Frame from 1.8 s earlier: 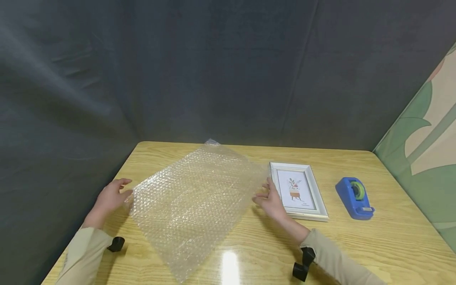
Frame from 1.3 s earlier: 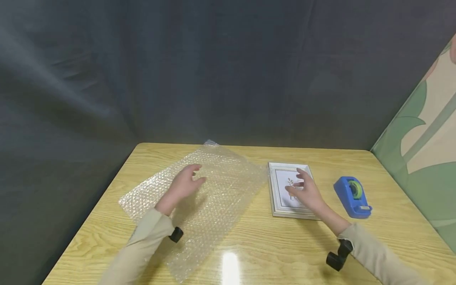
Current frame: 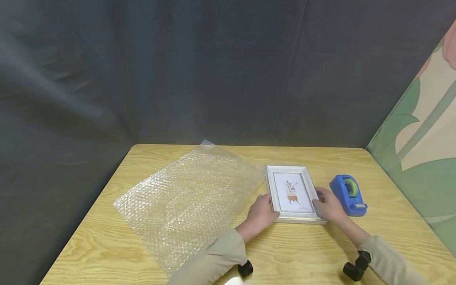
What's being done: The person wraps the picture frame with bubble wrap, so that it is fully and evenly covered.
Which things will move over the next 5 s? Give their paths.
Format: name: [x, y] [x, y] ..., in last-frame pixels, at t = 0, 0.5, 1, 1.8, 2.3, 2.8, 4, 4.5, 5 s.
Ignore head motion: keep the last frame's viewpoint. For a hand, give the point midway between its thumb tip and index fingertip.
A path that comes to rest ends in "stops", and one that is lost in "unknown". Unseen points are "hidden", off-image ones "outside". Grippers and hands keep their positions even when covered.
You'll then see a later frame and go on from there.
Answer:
white picture frame: [294, 192] [297, 201] [298, 201] [296, 187] [266, 179] [234, 178] [196, 183] [196, 187] [196, 188]
left hand: [281, 204] [284, 215] [284, 204] [279, 190] [248, 182] [217, 181] [179, 187] [180, 190] [182, 193]
right hand: [320, 194] [325, 202] [324, 199] [325, 186] [294, 179] [263, 180] [222, 185] [221, 189] [221, 191]

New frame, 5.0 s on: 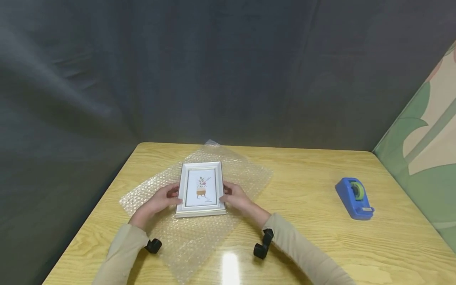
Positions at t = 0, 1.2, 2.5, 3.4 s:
white picture frame: [201, 188] [204, 185] [206, 184] [210, 185]
left hand: [186, 192] [191, 201] [190, 196] [195, 190]
right hand: [225, 191] [229, 199] [223, 205] [211, 244]

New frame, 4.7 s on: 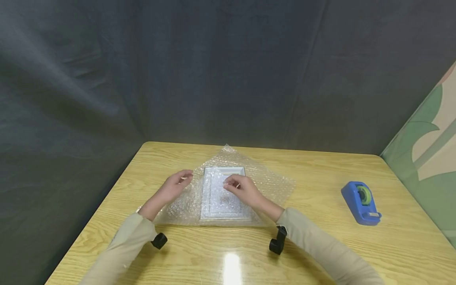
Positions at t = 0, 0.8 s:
left hand: [197, 174] [212, 190]

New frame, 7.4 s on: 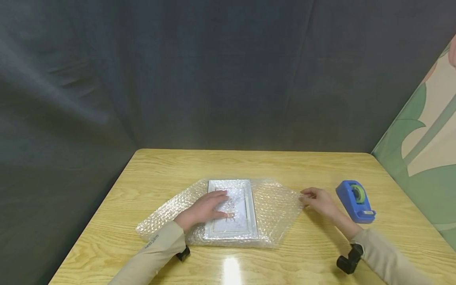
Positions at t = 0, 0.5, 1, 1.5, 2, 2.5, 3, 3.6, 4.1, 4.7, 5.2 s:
white picture frame: [231, 208] [231, 208] [234, 207] [236, 206] [237, 205] stops
right hand: [306, 196] [305, 196] [295, 192] [267, 184] [247, 195] [242, 201] [238, 206] [250, 195] [246, 197] stops

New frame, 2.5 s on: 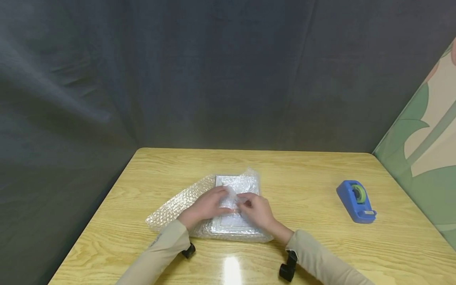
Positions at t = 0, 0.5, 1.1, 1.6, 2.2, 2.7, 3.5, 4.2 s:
left hand: [237, 201] [234, 206] [235, 209] [236, 207] [211, 196] [164, 205] [159, 211] [194, 190]
right hand: [242, 200] [238, 205] [251, 194] [246, 196] stops

